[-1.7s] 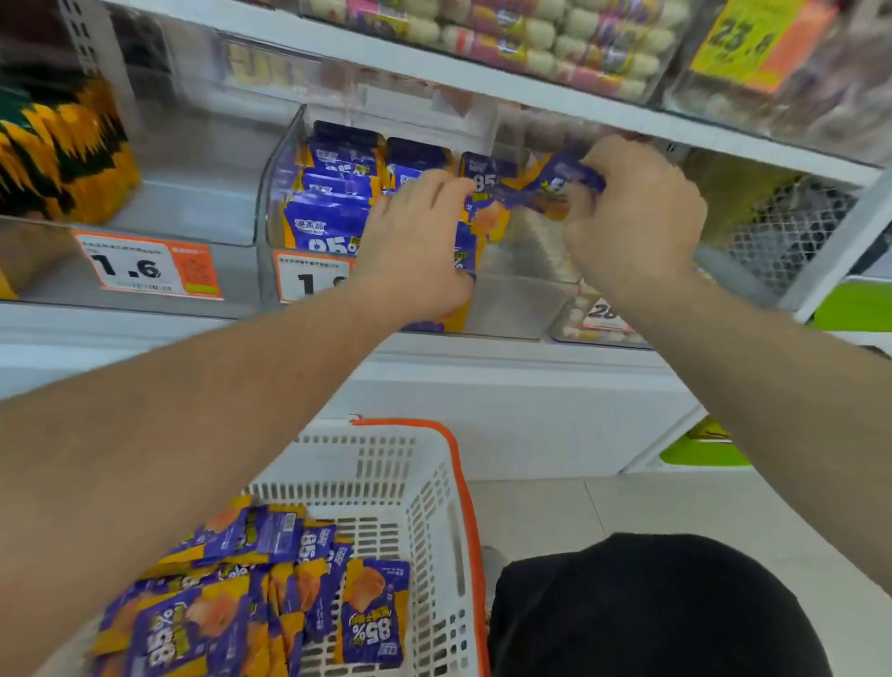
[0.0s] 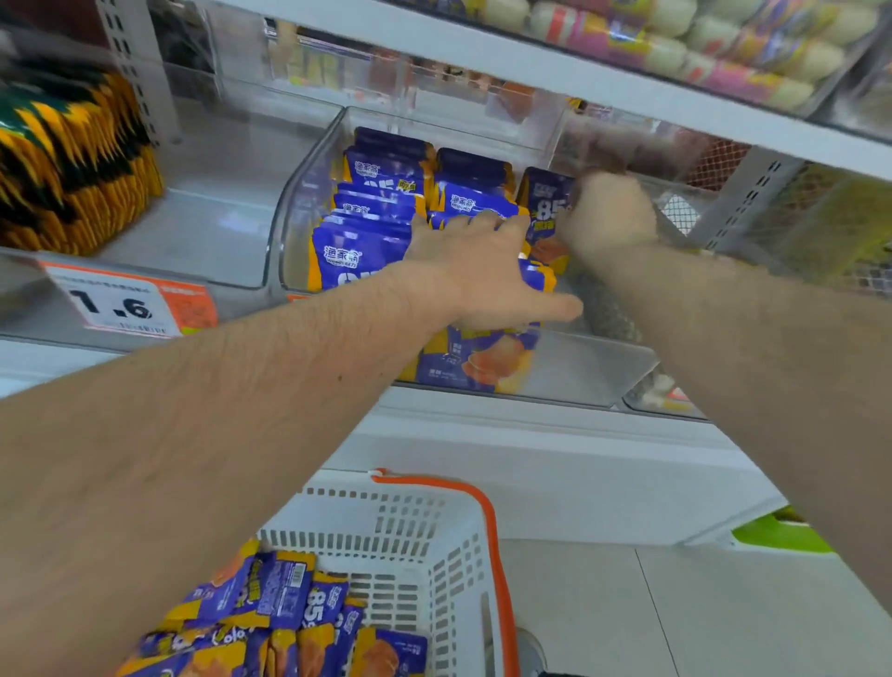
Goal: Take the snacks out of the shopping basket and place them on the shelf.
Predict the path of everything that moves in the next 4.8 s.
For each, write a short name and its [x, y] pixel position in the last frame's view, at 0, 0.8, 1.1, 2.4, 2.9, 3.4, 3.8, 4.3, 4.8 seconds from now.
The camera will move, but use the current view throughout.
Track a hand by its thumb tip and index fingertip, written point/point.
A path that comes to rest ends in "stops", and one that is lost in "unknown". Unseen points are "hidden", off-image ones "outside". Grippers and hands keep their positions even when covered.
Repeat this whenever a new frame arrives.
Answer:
purple and yellow snack packet: [549, 221] [562, 221] [562, 221] [545, 212] [534, 203] [532, 205] [536, 209] [545, 226] [539, 219]
left hand: [575, 304]/[522, 214] [528, 354]/[516, 232] [519, 355]/[508, 250] [514, 348]/[502, 262] [520, 344]/[503, 262] [524, 344]/[506, 255] [523, 347]/[505, 258] [522, 354]/[504, 261] [519, 347]/[503, 259]
right hand: [571, 213]/[574, 209] [598, 281]/[585, 295] [550, 339]/[547, 333] [521, 261]/[542, 203] [540, 235]/[550, 174] [556, 231]/[564, 174] [543, 259]/[567, 176] [564, 262]/[565, 223] [545, 264]/[560, 202]

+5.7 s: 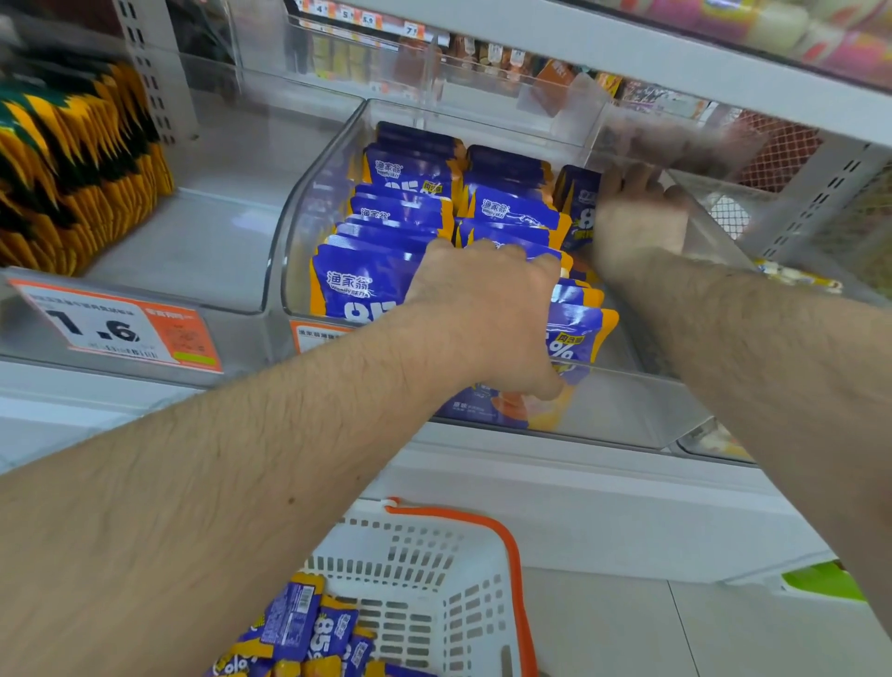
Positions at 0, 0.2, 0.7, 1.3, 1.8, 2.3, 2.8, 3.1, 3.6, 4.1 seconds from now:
purple and yellow snack packet: [583, 216] [581, 215] [581, 214] [591, 221] [601, 229] stops
purple and yellow snack packet: outside outside outside outside outside outside outside [394, 613] [420, 548] [617, 425]
left hand: [574, 377]/[547, 271] [575, 378]/[547, 269] [569, 375]/[547, 267] [680, 383]/[642, 182] [375, 641]/[368, 484] outside/[282, 608] outside/[277, 641] outside/[278, 674] [365, 575]/[356, 583] [623, 464]/[638, 377]
right hand: [606, 257]/[630, 190] [572, 239]/[618, 173] [597, 239]/[624, 172] [668, 220]/[668, 241] [354, 514]/[367, 523] outside/[396, 654] outside outside/[390, 649] [459, 568]/[458, 474] [659, 418]/[673, 375]

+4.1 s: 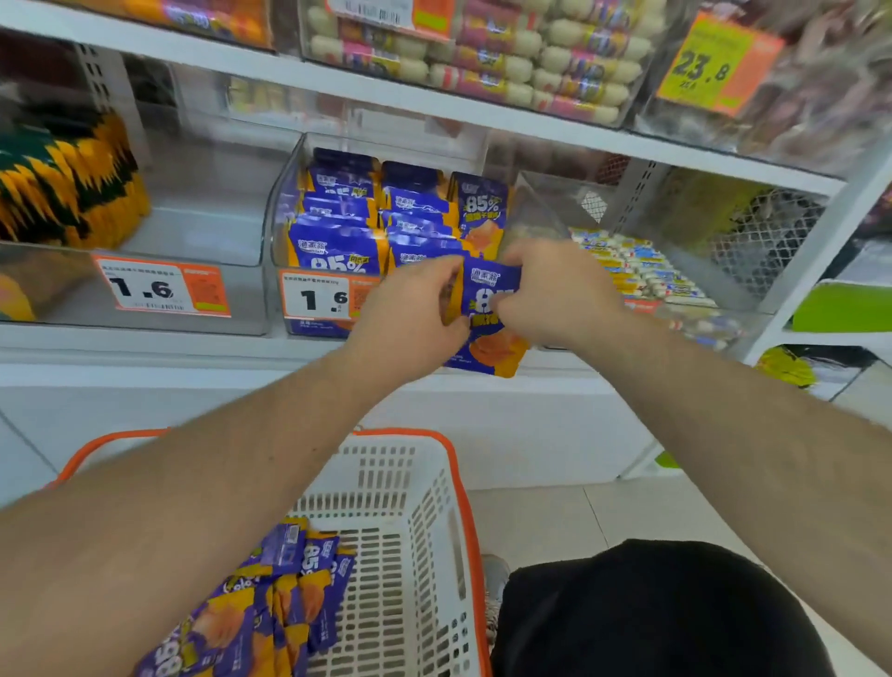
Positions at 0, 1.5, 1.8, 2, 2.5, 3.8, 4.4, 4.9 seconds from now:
purple and yellow snack packet: [486, 318] hidden [472, 212] stops
purple and yellow snack packet: hidden hidden hidden hidden hidden [292, 650] [361, 481] [495, 261]
left hand: [474, 316]/[477, 272] [455, 301]/[447, 236] [477, 282]/[444, 238] [466, 223]/[444, 184] [372, 389]/[382, 330] [222, 570]/[230, 546] [334, 474]/[329, 465] [475, 285]/[470, 237]

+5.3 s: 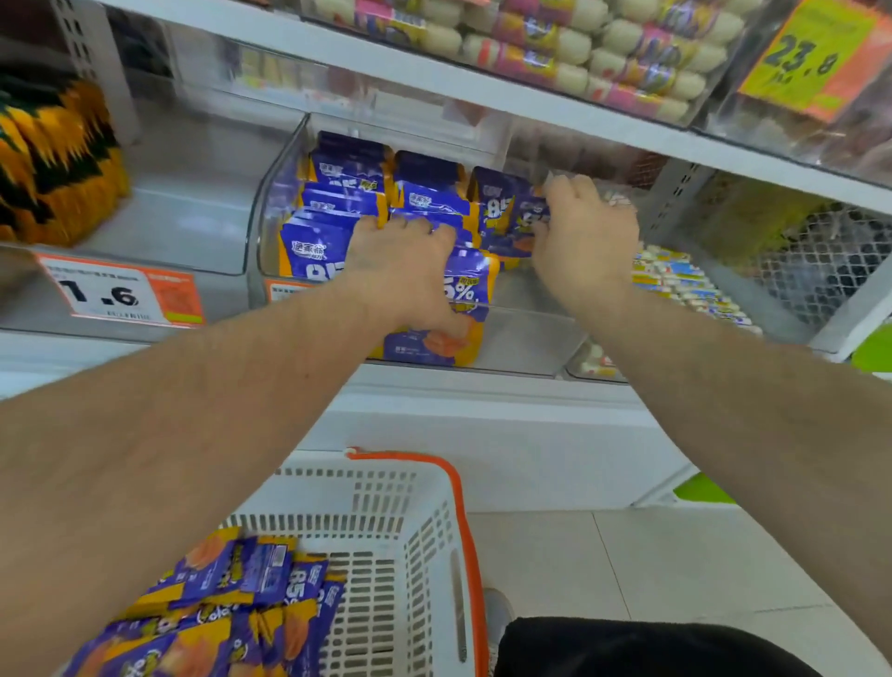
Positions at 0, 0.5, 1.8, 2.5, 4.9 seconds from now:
purple and yellow snack packet: [524, 226] [496, 220] hidden hidden hidden
purple and yellow snack packet: hidden hidden outside [255, 670] [498, 218]
left hand: [469, 333]/[445, 238] [465, 323]/[439, 250] [157, 590]/[161, 560] [149, 625]/[156, 598] [487, 307]/[457, 206]
right hand: [547, 224]/[554, 192] [522, 219]/[519, 182] [245, 626]/[261, 621] [281, 662]/[286, 662] [516, 225]/[530, 187]

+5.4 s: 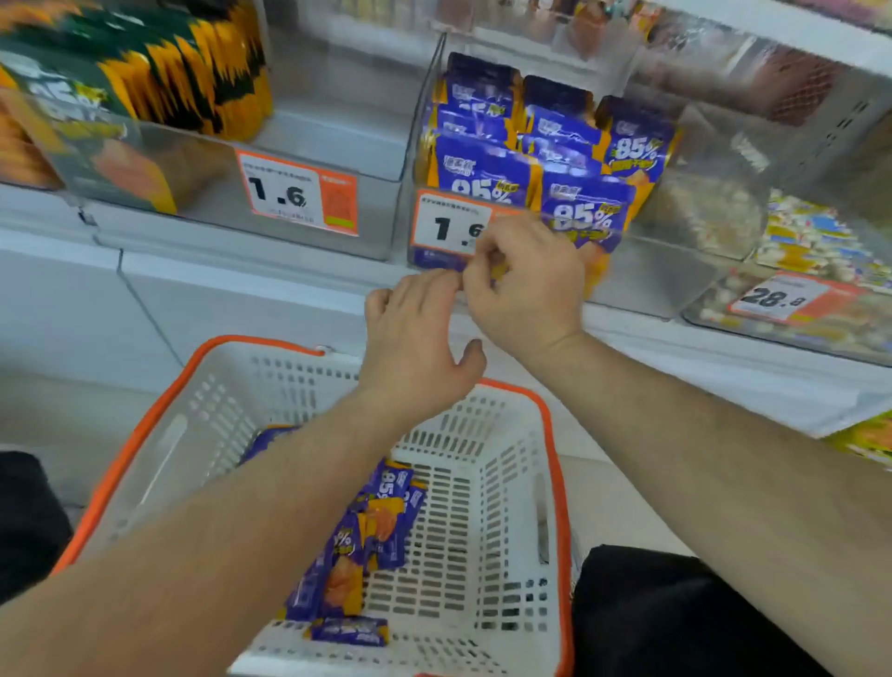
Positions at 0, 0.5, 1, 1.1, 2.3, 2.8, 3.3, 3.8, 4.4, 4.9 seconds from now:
purple and yellow snack packet: hidden [296, 533] [330, 521] [352, 509] [732, 158] [629, 169] [636, 163] stops
purple and yellow snack packet: [348, 631] [348, 631] [348, 631] [348, 631] [348, 631] [348, 631] [348, 631] [348, 631] [348, 631] [409, 582]
left hand: [477, 343]/[463, 290] [295, 458]/[288, 428] [283, 478]/[271, 480] [309, 470]/[287, 490] [608, 244]/[595, 160] [601, 240]/[579, 167] [614, 235]/[584, 167] [483, 322]/[472, 251] [309, 502]/[306, 485] [336, 543]/[352, 499]
right hand: [484, 252]/[483, 254] [351, 500]/[359, 497] [360, 507]/[353, 509] [372, 499]/[367, 493] [755, 165]/[777, 133] [644, 173]/[649, 130] [675, 147]/[683, 106] [483, 252]/[489, 257] [280, 592]/[331, 580] [370, 580]/[394, 593]

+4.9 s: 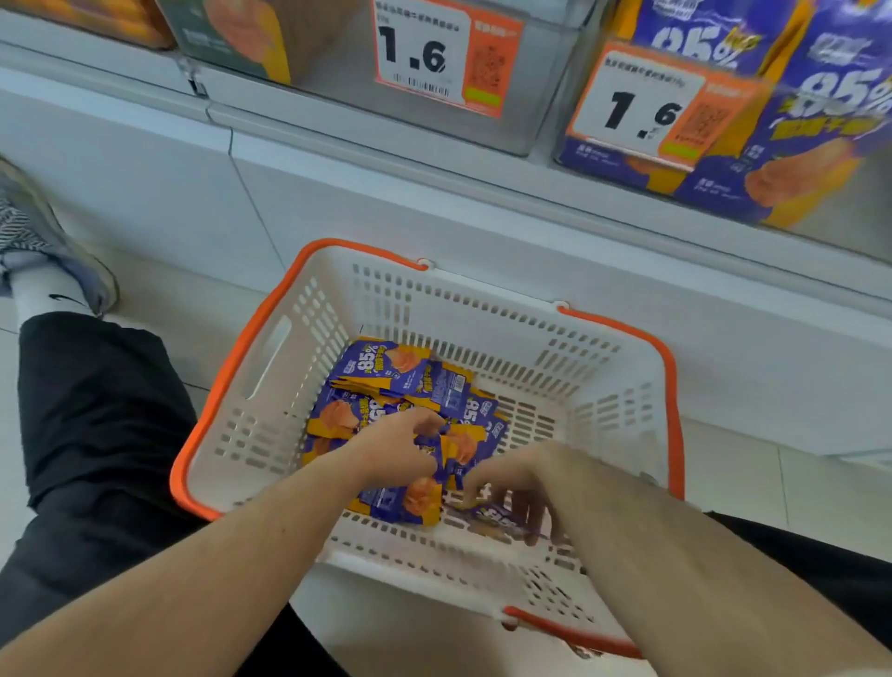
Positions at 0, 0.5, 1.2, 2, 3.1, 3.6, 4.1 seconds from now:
purple and yellow snack packet: [502, 514] [615, 360] outside outside outside hidden hidden
purple and yellow snack packet: [457, 449] [457, 449] [457, 449] [457, 449] [457, 449] [457, 449] [445, 475]
left hand: [431, 462]/[446, 422] [561, 375]/[566, 376] [842, 159]/[875, 65] [827, 153]/[884, 12] [586, 325]/[595, 243] [399, 398]/[398, 365] [396, 406]/[397, 384]
right hand: [465, 505]/[487, 522] [641, 263]/[680, 311] outside outside [611, 255]/[609, 263] [437, 466]/[446, 459] [441, 492]/[455, 490]

